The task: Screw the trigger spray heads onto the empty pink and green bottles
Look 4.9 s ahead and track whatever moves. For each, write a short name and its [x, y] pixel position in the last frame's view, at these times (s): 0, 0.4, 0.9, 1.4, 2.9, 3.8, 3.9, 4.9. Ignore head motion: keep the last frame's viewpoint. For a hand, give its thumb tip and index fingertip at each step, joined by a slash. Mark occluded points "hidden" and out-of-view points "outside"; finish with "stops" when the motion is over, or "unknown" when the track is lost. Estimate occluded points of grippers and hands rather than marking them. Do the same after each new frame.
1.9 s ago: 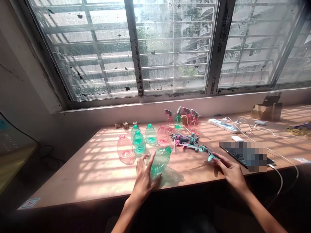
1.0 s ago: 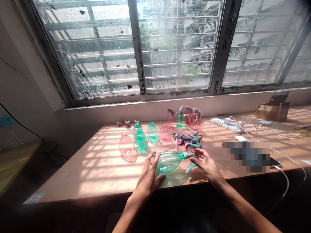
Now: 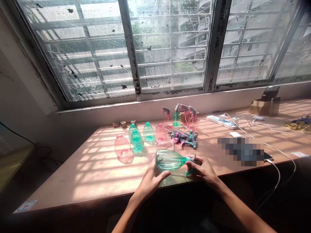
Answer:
left hand: [170, 170]/[166, 156] [169, 174]/[157, 151] [167, 171]/[157, 152] [163, 165]/[160, 154] [165, 168]/[162, 153] [163, 169]/[161, 160] stops
right hand: [186, 162]/[187, 164] [186, 164]/[187, 160] [186, 163]/[187, 159] [184, 169]/[184, 161] [186, 164]/[187, 161] stops

